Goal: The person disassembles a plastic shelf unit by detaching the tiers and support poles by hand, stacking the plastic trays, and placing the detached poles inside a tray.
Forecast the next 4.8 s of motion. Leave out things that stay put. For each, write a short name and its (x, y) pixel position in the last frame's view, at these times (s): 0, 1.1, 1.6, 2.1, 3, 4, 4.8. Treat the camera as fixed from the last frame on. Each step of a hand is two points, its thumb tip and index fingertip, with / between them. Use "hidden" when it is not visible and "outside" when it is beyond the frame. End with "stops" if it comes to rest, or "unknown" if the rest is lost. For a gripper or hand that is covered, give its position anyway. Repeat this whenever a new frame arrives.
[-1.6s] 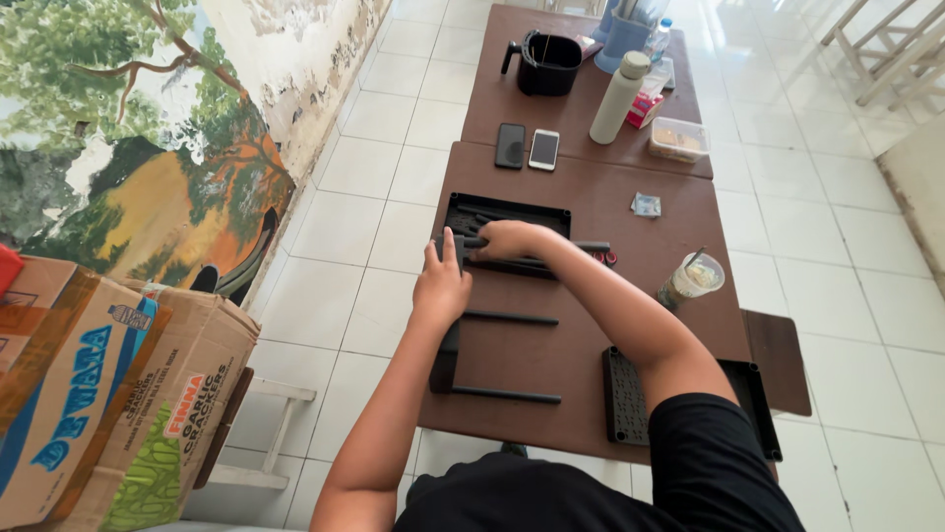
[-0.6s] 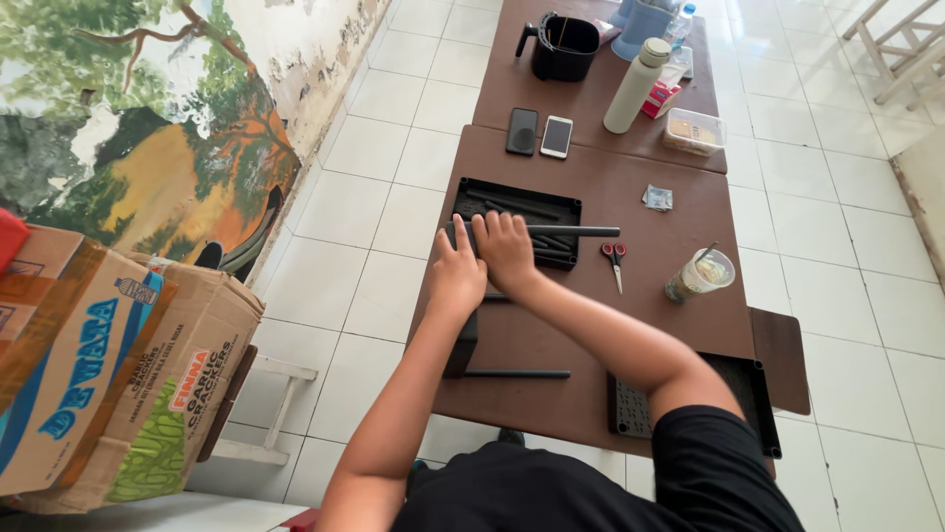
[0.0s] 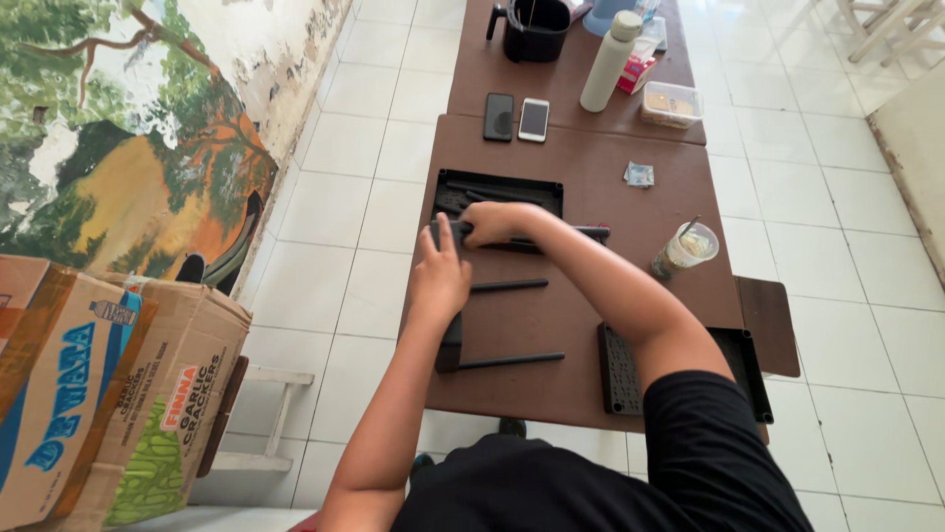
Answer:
right hand: (473, 245)/(479, 236) (476, 227)/(476, 217) (475, 246)/(491, 241) (472, 217)/(483, 222) (471, 231)/(487, 237) (482, 249)/(502, 245) (482, 247)/(502, 245)

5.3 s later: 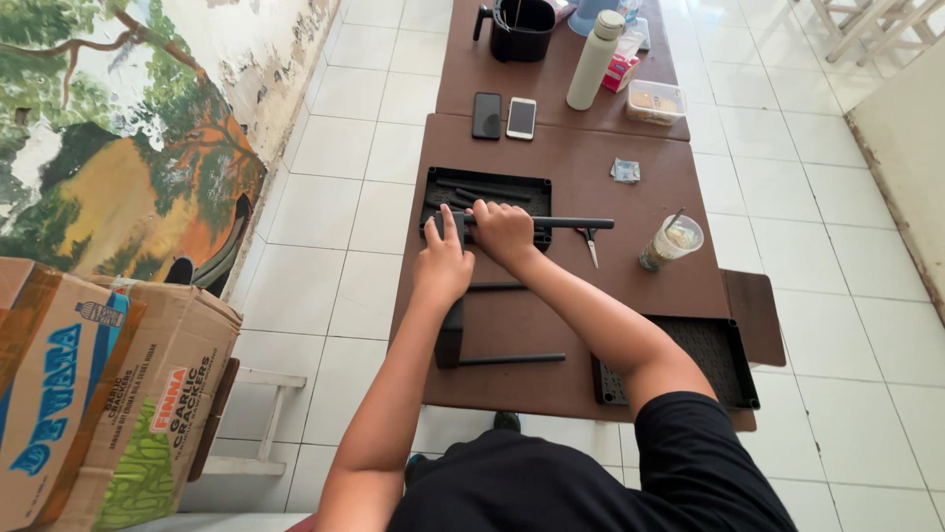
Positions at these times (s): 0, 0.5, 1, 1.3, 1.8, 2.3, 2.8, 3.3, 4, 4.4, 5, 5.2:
black plastic shelf tray: (449, 299) (446, 291) (446, 277) (448, 268) (446, 269) (450, 273) (436, 294) (471, 302) (493, 298) (491, 301) (500, 304) (498, 308)
black support pole: (540, 222) (555, 257) (581, 201) (535, 197) (517, 199) stops
black support pole: (502, 287) (520, 278) (526, 240) (527, 223) (521, 225) (550, 197) (532, 234) (586, 369) (584, 349) (597, 324) (603, 325) (601, 340)
black support pole: (511, 359) (524, 355) (525, 329) (527, 318) (532, 314) (591, 283) (590, 294) (604, 250) (587, 234) (575, 218) (576, 218) (581, 233)
left hand: (465, 255)/(440, 205) (451, 250)/(424, 202) (445, 245)/(419, 196) (447, 244)/(422, 194) (437, 240)/(408, 195) (395, 244)/(362, 210) (361, 244)/(344, 227) (397, 243)/(415, 230) (518, 249)/(500, 226) (512, 237)/(490, 220) (517, 240)/(495, 223) (519, 242)/(498, 223)
right hand: (474, 216)/(481, 215) (494, 261)/(503, 265) (556, 199)/(551, 181) (515, 204)/(501, 187) (522, 237)/(507, 214) (554, 308)/(555, 268) (565, 290)/(579, 297) (568, 238)/(596, 258) (538, 240)/(548, 232) (546, 291)/(538, 239) (536, 330)/(556, 337) (540, 357)/(560, 353)

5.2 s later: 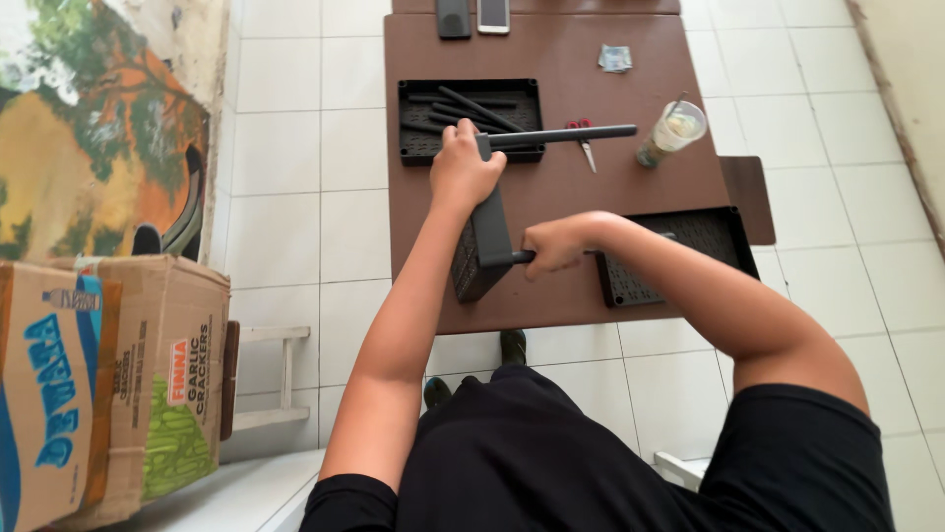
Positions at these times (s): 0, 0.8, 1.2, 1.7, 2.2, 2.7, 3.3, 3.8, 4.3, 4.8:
black plastic shelf tray: (481, 229) (481, 233) (476, 229) (477, 228) (480, 224) (483, 220) (472, 211) (480, 213) (473, 224) (466, 223)
black support pole: (594, 247) (591, 225) (588, 242) (587, 217) (591, 230) (593, 230) (595, 226) (591, 230) (584, 223) (579, 226)
black support pole: (563, 134) (540, 113) (552, 129) (536, 105) (551, 117) (559, 118) (549, 112) (555, 117) (533, 114) (526, 117)
left hand: (496, 154)/(470, 135) (482, 152)/(450, 135) (490, 154)/(462, 132) (477, 145)/(447, 132) (490, 147)/(463, 126) (497, 147)/(470, 128) (508, 191)/(464, 134) (500, 195)/(461, 138) (490, 198)/(443, 147) (480, 203)/(433, 154)
right hand: (531, 273)/(551, 266) (524, 224)/(545, 242) (529, 278)/(549, 264) (530, 226)/(537, 222) (534, 251)/(555, 249) (533, 248)/(536, 229) (530, 243)/(552, 245) (535, 255)/(531, 236) (516, 247)/(537, 250) (520, 273)/(519, 251)

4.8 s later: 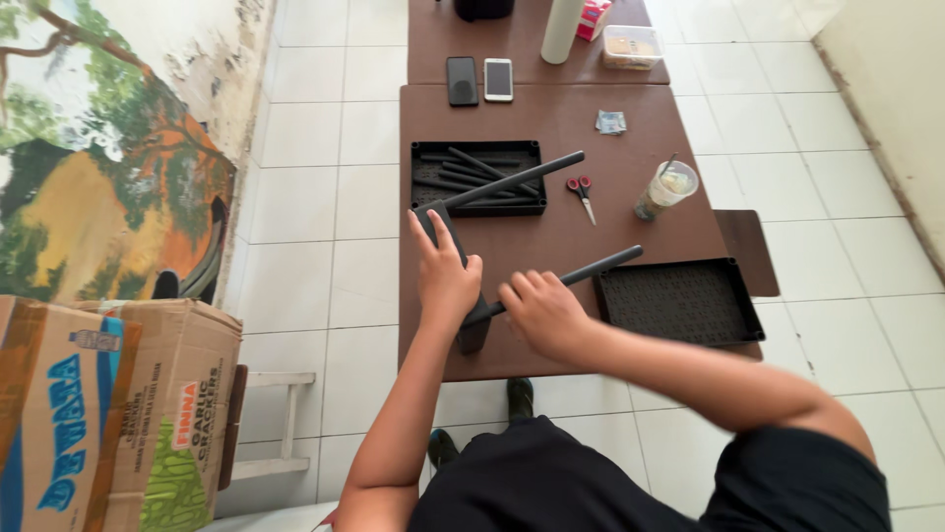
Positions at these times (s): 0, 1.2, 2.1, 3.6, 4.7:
black support pole: (565, 279) (573, 277) (578, 281) (575, 278) (588, 297)
black support pole: (514, 180) (518, 180) (525, 180) (520, 177) (537, 188)
left hand: (471, 257)/(428, 212) (483, 253)/(437, 210) (484, 256)/(442, 212) (486, 251)/(444, 205) (496, 259)/(459, 207)
right hand: (510, 325)/(509, 303) (510, 298)/(519, 291) (516, 306)/(512, 290) (524, 306)/(540, 304) (526, 324)/(543, 319)

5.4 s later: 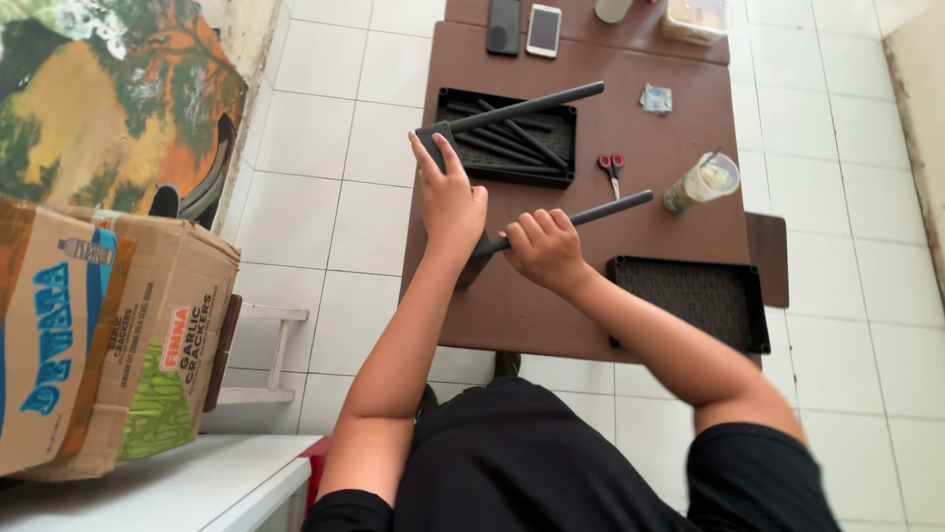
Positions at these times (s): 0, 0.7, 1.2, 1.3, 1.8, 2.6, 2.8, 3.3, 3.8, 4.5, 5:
black plastic shelf tray: (458, 210) (455, 207) (431, 210) (440, 209) (471, 225) (456, 210) (466, 217) (429, 202) (460, 209) (469, 185) (505, 200)
black support pole: (573, 222) (551, 257) (546, 202) (550, 200) (578, 281) (577, 255) (572, 289) (553, 202) (577, 276) (589, 182) (613, 258)
black support pole: (526, 108) (549, 138) (485, 101) (490, 99) (582, 156) (549, 136) (580, 167) (493, 104) (577, 154) (536, 89) (611, 146)
left hand: (472, 186)/(434, 133) (483, 197)/(457, 132) (458, 179)/(412, 131) (453, 179)/(407, 135) (512, 221)/(494, 159) (490, 207)/(463, 147) (505, 220)/(492, 155) (463, 184)/(420, 137) (505, 212)/(494, 145) (518, 178)/(475, 125) (550, 210)/(544, 146)
right hand: (507, 232)/(513, 232) (502, 277)/(526, 263) (481, 212)/(496, 220) (480, 210)/(502, 223) (537, 289)/(546, 288) (507, 275)/(536, 271) (510, 298)/(538, 291) (496, 210)/(509, 216) (524, 290)/(536, 288) (532, 195)/(553, 201) (556, 263)/(582, 261)

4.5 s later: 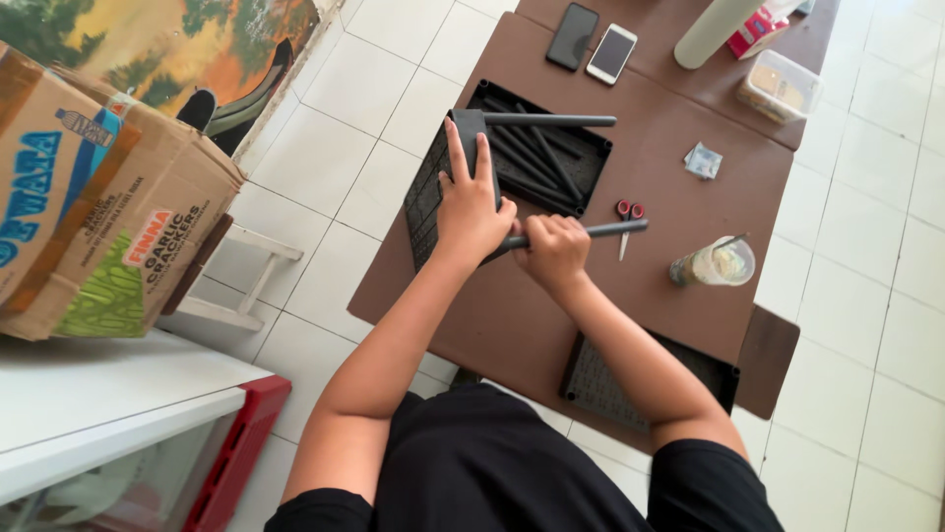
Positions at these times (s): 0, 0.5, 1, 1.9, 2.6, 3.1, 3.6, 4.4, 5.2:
black plastic shelf tray: (450, 195) (481, 222) (436, 182) (450, 197) (477, 234) (453, 214) (436, 195) (447, 213) (460, 252)
black support pole: (576, 233) (575, 319) (545, 221) (567, 267) (567, 346) (538, 292) (567, 213) hidden hidden
black support pole: (549, 120) (609, 205) (530, 99) (559, 146) (613, 212) (566, 162) (537, 136) (560, 160) (582, 266)
left hand: (504, 205)/(476, 136) (525, 249)/(539, 181) (469, 189)/(442, 123) (493, 221)/(481, 153) (511, 267)/(525, 201) (489, 229)/(479, 161) (453, 216)/(442, 150) (465, 224)/(459, 159) (499, 235)/(512, 176)
right hand: (514, 226)/(533, 239) (515, 303)/(542, 311) (482, 208)/(497, 223) (500, 287)/(507, 266) (508, 337)/(512, 336) (493, 282)/(510, 285) (537, 203)/(533, 178) (513, 202)/(530, 150) (522, 220)/(535, 229)

